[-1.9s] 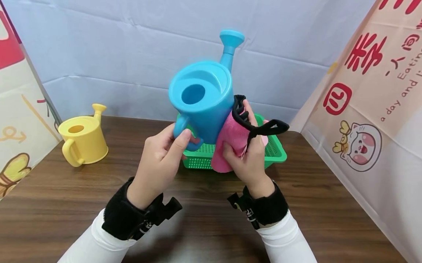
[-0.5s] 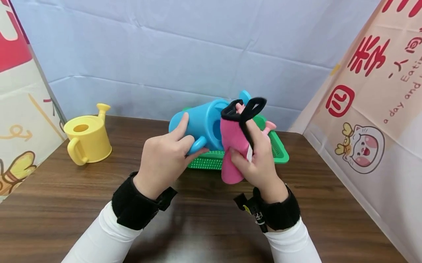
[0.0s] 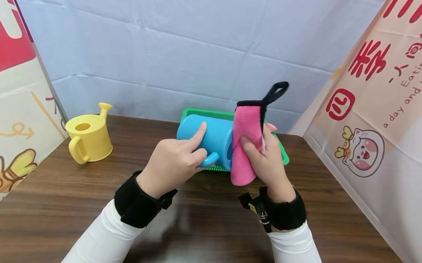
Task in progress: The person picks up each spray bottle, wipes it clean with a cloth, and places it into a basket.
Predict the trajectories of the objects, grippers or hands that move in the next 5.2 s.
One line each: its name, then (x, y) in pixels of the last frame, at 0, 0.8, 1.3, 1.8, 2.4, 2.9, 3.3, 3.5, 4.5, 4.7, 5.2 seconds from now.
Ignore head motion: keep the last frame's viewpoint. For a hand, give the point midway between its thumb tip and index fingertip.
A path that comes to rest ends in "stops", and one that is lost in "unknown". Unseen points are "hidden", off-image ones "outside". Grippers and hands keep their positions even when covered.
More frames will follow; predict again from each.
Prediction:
blue watering can: (208, 139) (207, 137) (199, 133) (195, 128) (221, 137) (213, 133) (221, 143) (223, 142) (209, 130) (212, 135) (211, 132)
pink cloth with black trim: (247, 137) (235, 143) (226, 138) (224, 143) (269, 131) (275, 127) (280, 125) (276, 125) (251, 138) (255, 132) (252, 132)
left hand: (207, 163) (207, 159) (206, 158) (212, 155) (205, 152) (185, 134) (192, 142) (193, 142) (185, 136) (189, 139) (188, 135)
right hand: (249, 131) (238, 133) (229, 136) (228, 144) (281, 121) unknown

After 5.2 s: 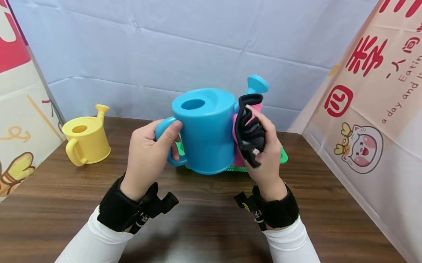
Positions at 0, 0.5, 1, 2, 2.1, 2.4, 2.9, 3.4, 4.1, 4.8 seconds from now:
blue watering can: (206, 131) (214, 138) (206, 129) (212, 141) (214, 144) (218, 137) (211, 134) (220, 124) (219, 137) (213, 118)
pink cloth with black trim: (248, 131) (275, 129) (254, 139) (268, 145) (275, 141) (279, 135) (254, 129) (258, 134) (288, 124) (299, 138)
left hand: (183, 134) (185, 131) (185, 123) (198, 129) (200, 132) (198, 126) (192, 144) (200, 154) (201, 157) (189, 143)
right hand: (251, 123) (276, 119) (257, 135) (270, 134) (277, 130) (282, 126) (264, 119) (265, 120) (290, 114) (295, 122)

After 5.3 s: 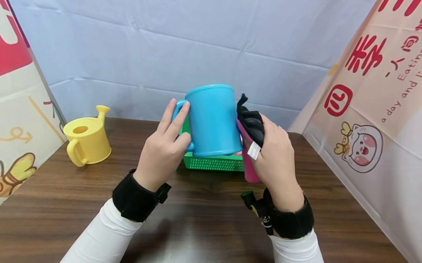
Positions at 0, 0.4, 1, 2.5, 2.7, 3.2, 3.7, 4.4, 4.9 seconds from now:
blue watering can: (213, 121) (210, 119) (216, 128) (197, 118) (196, 111) (203, 112) (205, 115) (216, 122) (212, 171)
pink cloth with black trim: (250, 134) (238, 144) hidden (219, 137) (208, 144) (215, 142) (212, 143) (199, 169) (223, 147)
left hand: (185, 137) (185, 138) (190, 141) (178, 131) (182, 133) (203, 137) (206, 137) (196, 139) (214, 145)
right hand: (255, 123) (241, 132) unknown

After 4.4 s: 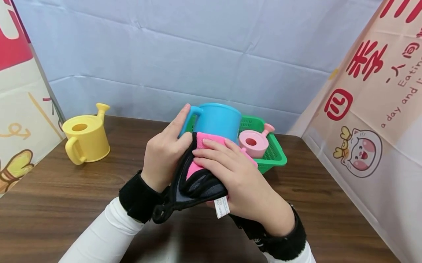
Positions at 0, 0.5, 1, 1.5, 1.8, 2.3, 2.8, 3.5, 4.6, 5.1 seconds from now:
blue watering can: (217, 123) (212, 172) (220, 122) (196, 116) (204, 128) (203, 114) (207, 119) (214, 126) (206, 120) (211, 126)
pink cloth with black trim: (200, 170) (224, 149) (202, 164) (212, 141) (225, 151) (218, 134) (234, 132) (250, 133) (227, 133) (233, 136)
left hand: (197, 140) (215, 146) (202, 138) (174, 134) (192, 144) (205, 148) (207, 152) (211, 156) (211, 159) (212, 163)
right hand: (202, 181) (227, 147) (204, 168) (217, 144) (228, 146) (222, 133) (236, 125) (247, 130) (228, 133) (236, 130)

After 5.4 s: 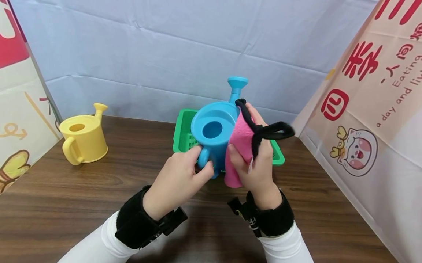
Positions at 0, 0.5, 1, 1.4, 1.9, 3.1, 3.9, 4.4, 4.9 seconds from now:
blue watering can: (215, 133) (221, 143) (220, 141) (212, 134) (205, 129) (222, 141) (219, 140) (208, 131) (206, 130)
pink cloth with black trim: (243, 140) (259, 136) (256, 136) (238, 138) (226, 137) (259, 136) (255, 136) (231, 139) (228, 139)
left hand: (210, 167) (211, 173) (213, 172) (215, 168) (220, 167) (215, 173) (215, 172) (217, 169) (218, 169)
right hand: (243, 126) (255, 134) (253, 133) (236, 128) (225, 135) (258, 133) (253, 131) (231, 133) (227, 137)

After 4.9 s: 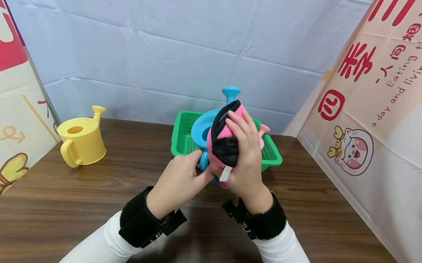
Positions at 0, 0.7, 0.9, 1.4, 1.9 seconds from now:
blue watering can: (203, 130) (217, 134) (212, 123) (223, 117) (227, 133)
pink cloth with black trim: (225, 139) (248, 137) (236, 134) (280, 130) (281, 129)
left hand: (215, 169) (216, 167) (217, 163) (220, 141) (225, 147)
right hand: (224, 137) (247, 127) (237, 132) (288, 118) (288, 117)

